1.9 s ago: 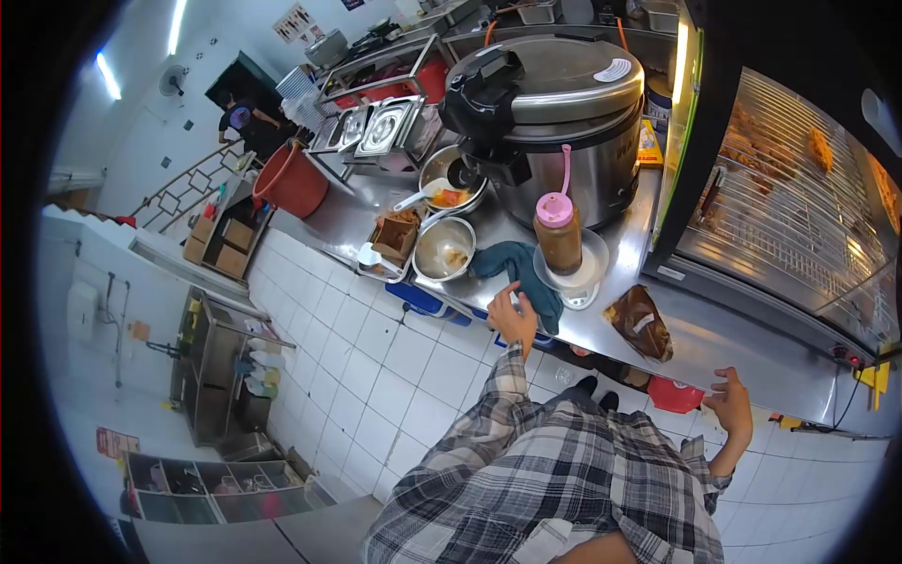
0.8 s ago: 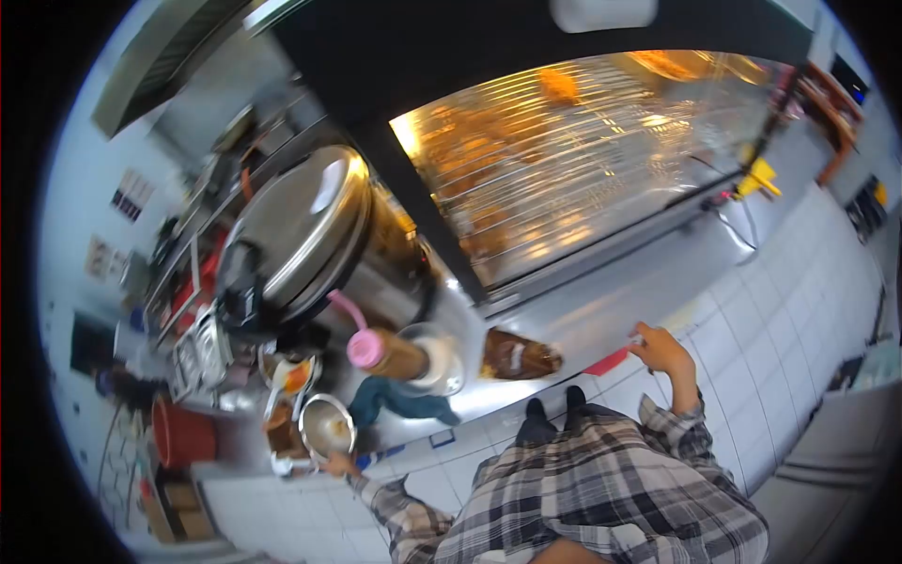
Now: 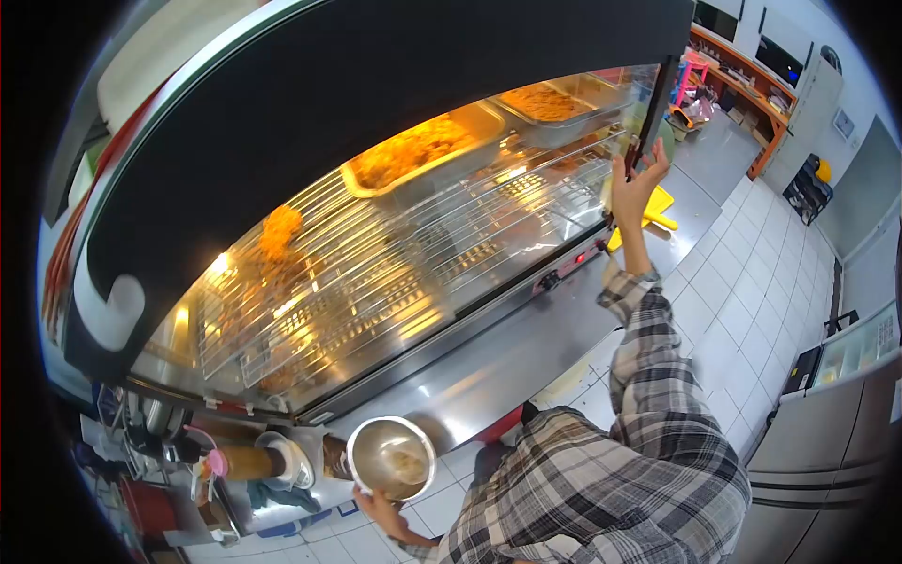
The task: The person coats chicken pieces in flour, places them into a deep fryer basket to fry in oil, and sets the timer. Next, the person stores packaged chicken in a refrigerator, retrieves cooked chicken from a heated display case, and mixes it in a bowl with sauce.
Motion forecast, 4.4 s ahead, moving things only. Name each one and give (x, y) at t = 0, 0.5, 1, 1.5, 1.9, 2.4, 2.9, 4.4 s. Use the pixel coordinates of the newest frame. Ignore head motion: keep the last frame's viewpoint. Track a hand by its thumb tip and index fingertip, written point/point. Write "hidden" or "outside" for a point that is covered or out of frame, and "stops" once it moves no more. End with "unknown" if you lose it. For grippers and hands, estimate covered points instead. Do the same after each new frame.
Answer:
steel mixing bowl: (390, 458) (446, 403) (451, 395) stops
sliding glass door of the display case: (538, 197) (505, 229) (417, 268) (436, 248) (382, 267) (343, 289) (343, 286) (571, 161)
clear plastic glove: hidden (664, 176) (631, 177) (640, 182) (675, 112) hidden hidden (708, 194)
sauce-stained clear plastic: (403, 462) (456, 408) (462, 397) stops
left hand: (377, 486)/(357, 483) (436, 424)/(417, 421) (460, 405)/(435, 412) (552, 195)/(550, 188) (495, 227)/(489, 229) (449, 269)/(429, 277) (445, 315)/(422, 318) (640, 192)/(625, 152)
right hand: (617, 154)/(660, 139) (606, 179)/(631, 153) (635, 181)/(638, 176) (643, 173)/(643, 174) (681, 162)/(660, 127) (470, 86)/(470, 81) (476, 106)/(470, 101) (708, 179)/(702, 172)

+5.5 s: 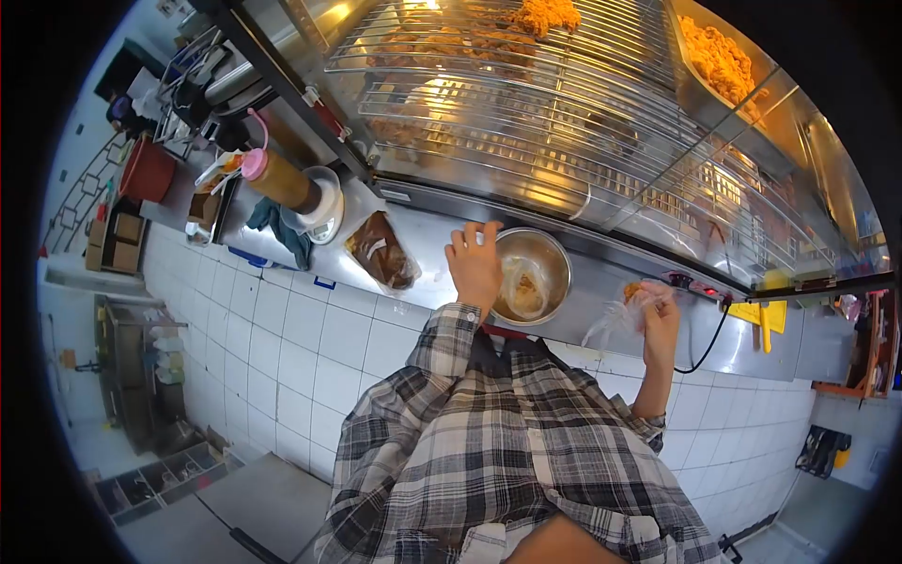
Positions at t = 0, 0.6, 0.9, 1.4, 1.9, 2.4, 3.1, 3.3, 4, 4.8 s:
bag of brown sauce: (381, 251) (381, 251) (381, 251) (381, 251) (381, 251) (381, 252) (379, 258) (399, 265) (549, 328) (568, 303)
clear plastic glove: (627, 316) (568, 291) (542, 277) (715, 354) hidden hidden hidden hidden hidden hidden
small fried chicken piece: (633, 292) (564, 271) (528, 270) (504, 273) stops
sauce-stained clear plastic: (523, 286) (521, 284) (505, 281) (470, 270) stops
left hand: (492, 250)/(499, 225) (509, 294)/(511, 257) (486, 296)/(490, 248) (466, 276)/(464, 238) (459, 283)/(456, 248) (390, 245)/(336, 246) (382, 266)/(365, 249) (406, 277)/(388, 237) (514, 308)/(521, 320) (525, 289)/(534, 294)
right hand: (644, 294)/(644, 287) (578, 268)/(584, 265) (544, 268)/(551, 260) (733, 347)/(731, 348) (764, 297)/(767, 287) (754, 327)/(762, 325) (586, 288)/(588, 276) (515, 302)/(517, 289) (530, 310)/(536, 302) (540, 280)/(541, 274)

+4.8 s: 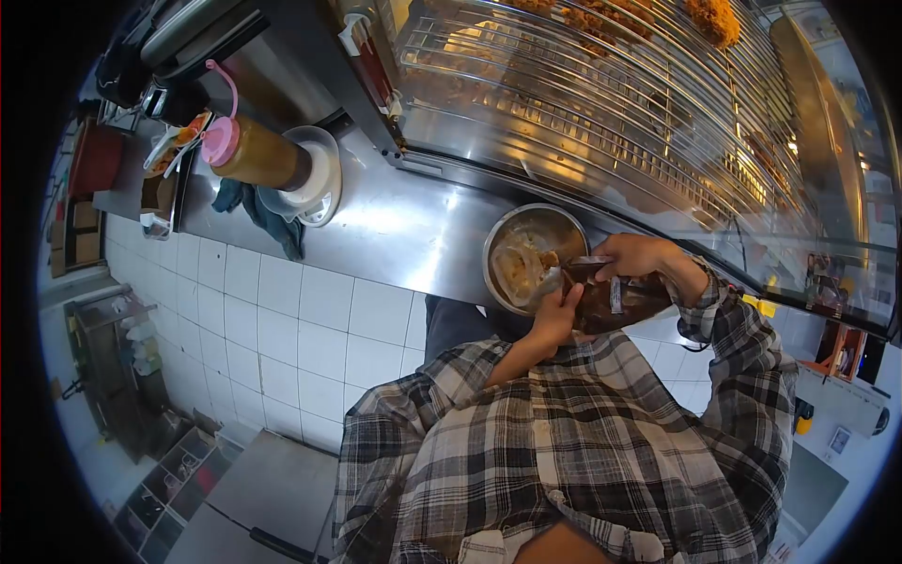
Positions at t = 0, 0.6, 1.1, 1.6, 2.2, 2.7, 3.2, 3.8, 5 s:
bag of brown sauce: (616, 298) (619, 297) (619, 296) (619, 296) (618, 294) (617, 290) (616, 287) (311, 264) (325, 159)
sauce-stained clear plastic: (519, 266) (519, 266) (519, 266) (519, 266) (519, 266) (519, 266) (519, 266) (519, 266) (532, 249)
left hand: (580, 287)/(581, 286) (584, 280)/(590, 290) (586, 277)/(589, 294) (587, 272)/(589, 295) (586, 274)/(589, 295) (586, 278)/(588, 299) (585, 277)/(589, 295) (264, 273)/(280, 287) (474, 244)/(476, 235)
right hand: (600, 282)/(596, 270) (598, 279)/(594, 266) (587, 280)/(587, 263) (586, 278)/(585, 261) (582, 276)/(580, 265) (581, 280)/(583, 267) (592, 273)/(594, 268) (577, 307)/(565, 282) (507, 266)/(510, 255)

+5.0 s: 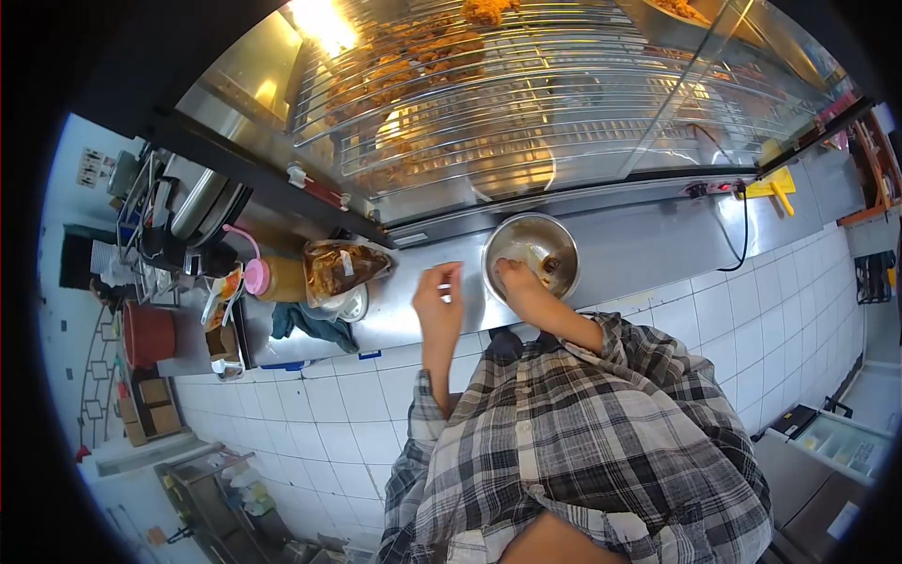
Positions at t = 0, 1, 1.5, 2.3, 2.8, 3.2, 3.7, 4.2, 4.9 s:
small fried chicken piece: (550, 264) (545, 270) (542, 271) (539, 269) (536, 272) (535, 278) (540, 255) (479, 541) hidden
sauce-stained clear plastic: (519, 258) (509, 258) (507, 262) (506, 265) (507, 265) (506, 269) (516, 279) hidden hidden
left hand: (457, 273)/(457, 266) (490, 256)/(478, 244) (488, 250)/(481, 244) (489, 251)/(481, 246) (490, 251)/(481, 246) (492, 252)/(482, 247) (486, 255)/(475, 253) (316, 340)/(313, 338) (305, 290)/(273, 278)
right hand: (503, 281)/(502, 272) (550, 254)/(539, 251) (544, 266)/(533, 268) (555, 276)/(529, 275) (557, 287)/(529, 279) (548, 294)/(527, 279) (562, 260)/(527, 235) (486, 526)/(267, 508) outside/(146, 520)

